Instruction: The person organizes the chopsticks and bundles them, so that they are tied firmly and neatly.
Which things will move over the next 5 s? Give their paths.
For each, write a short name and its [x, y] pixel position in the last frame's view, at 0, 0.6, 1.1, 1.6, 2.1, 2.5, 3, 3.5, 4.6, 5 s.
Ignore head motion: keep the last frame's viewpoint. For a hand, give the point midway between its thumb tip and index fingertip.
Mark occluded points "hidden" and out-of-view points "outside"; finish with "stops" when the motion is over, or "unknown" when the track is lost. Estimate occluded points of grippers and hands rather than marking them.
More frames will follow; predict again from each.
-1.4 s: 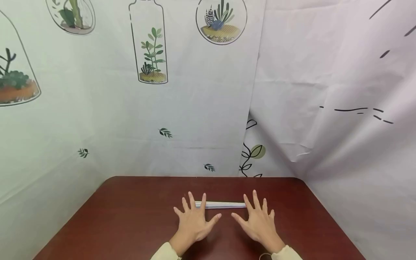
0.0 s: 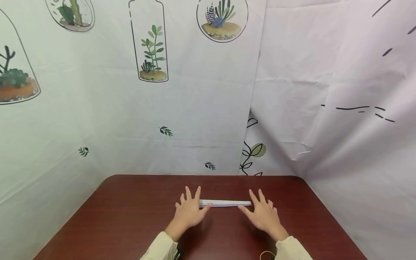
bundle of pastel chopsticks: [222, 203] [222, 203] [221, 203] [221, 202] [221, 202] [222, 203] [221, 197] [223, 192] [225, 179] [230, 179]
left hand: [202, 197] [197, 202] [194, 207] [194, 209] [194, 209] [193, 210] [193, 205] [197, 198] [203, 181] [208, 182]
right hand: [243, 200] [244, 195] [244, 208] [244, 208] [244, 208] [245, 208] [242, 203] [243, 198] [249, 184] [241, 179]

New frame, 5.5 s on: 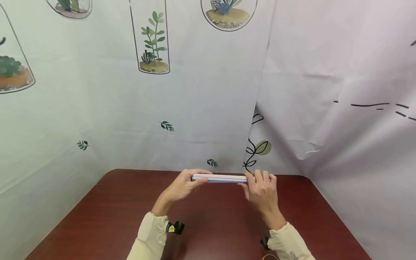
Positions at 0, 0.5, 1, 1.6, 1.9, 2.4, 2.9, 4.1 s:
bundle of pastel chopsticks: [232, 178] [231, 176] [232, 179] [229, 179] [231, 178] [228, 177] [226, 176] [221, 174]
yellow rubber band: [270, 257] [270, 257] [270, 257] [270, 257] [270, 257] [270, 257] [270, 257] [273, 192]
left hand: [207, 181] [211, 177] [216, 179] [208, 180] [212, 181] [216, 179] [213, 177] [209, 175]
right hand: [242, 178] [245, 177] [240, 180] [235, 179] [238, 178] [234, 176] unknown

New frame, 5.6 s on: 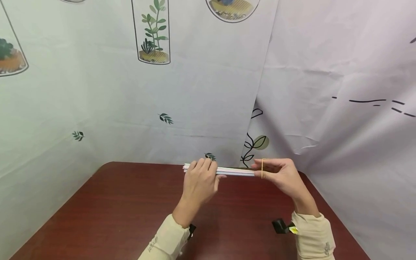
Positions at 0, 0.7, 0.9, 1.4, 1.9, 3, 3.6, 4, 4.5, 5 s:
bundle of pastel chopsticks: [229, 172] [219, 163] [212, 159] [213, 159] [221, 166] [214, 159] [206, 156] [208, 157] [217, 162] [218, 162]
yellow rubber band: [262, 168] [248, 166] [242, 166] [252, 159] [252, 162] [238, 167] [241, 161] [248, 157] [249, 160] [251, 163]
left hand: [216, 173] [204, 166] [198, 163] [198, 163] [204, 167] [201, 162] [192, 159] [192, 159] [202, 161] [203, 163]
right hand: [253, 170] [242, 167] [237, 166] [247, 156] [244, 160] [233, 175] [240, 160] [250, 154] [248, 160] [252, 163]

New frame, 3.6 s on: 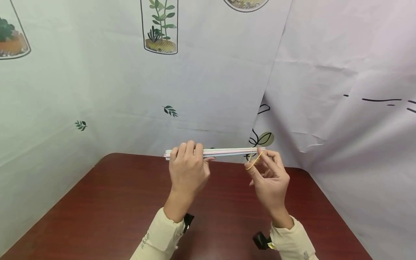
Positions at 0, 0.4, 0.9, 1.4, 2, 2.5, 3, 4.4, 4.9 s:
bundle of pastel chopsticks: [214, 152] [217, 153] [227, 158] [227, 159] [228, 160] [232, 163] [230, 163] [231, 161] [234, 164]
yellow rubber band: [255, 159] [261, 155] [262, 158] [263, 161] [261, 162] [266, 166] [266, 165] [265, 163] [259, 167]
left hand: [200, 155] [200, 154] [211, 157] [211, 159] [216, 160] [218, 163] [220, 164] [217, 163] [221, 165]
right hand: [250, 157] [260, 152] [258, 157] [262, 160] [269, 150] [267, 150] [268, 150] [269, 169] [258, 171]

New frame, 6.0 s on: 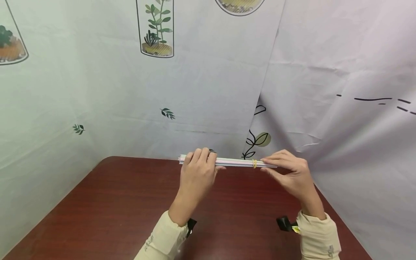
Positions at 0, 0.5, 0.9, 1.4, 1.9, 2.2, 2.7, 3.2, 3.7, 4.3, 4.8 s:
bundle of pastel chopsticks: [228, 162] [232, 166] [231, 165] [232, 166] [237, 168] [235, 167] [239, 164] [241, 164] [239, 165] [237, 174] [236, 170]
yellow rubber band: [255, 164] [250, 167] [251, 167] [250, 166] [246, 169] [246, 167] [254, 166] [250, 165] [243, 166] [239, 174] [238, 170]
left hand: [217, 164] [221, 167] [221, 167] [222, 167] [226, 169] [223, 164] [212, 158] [211, 159] [212, 160] [214, 176] [216, 171]
right hand: [259, 167] [243, 172] [248, 170] [251, 170] [237, 171] [248, 170] [253, 168] [246, 163] [246, 168] [251, 179] [252, 175]

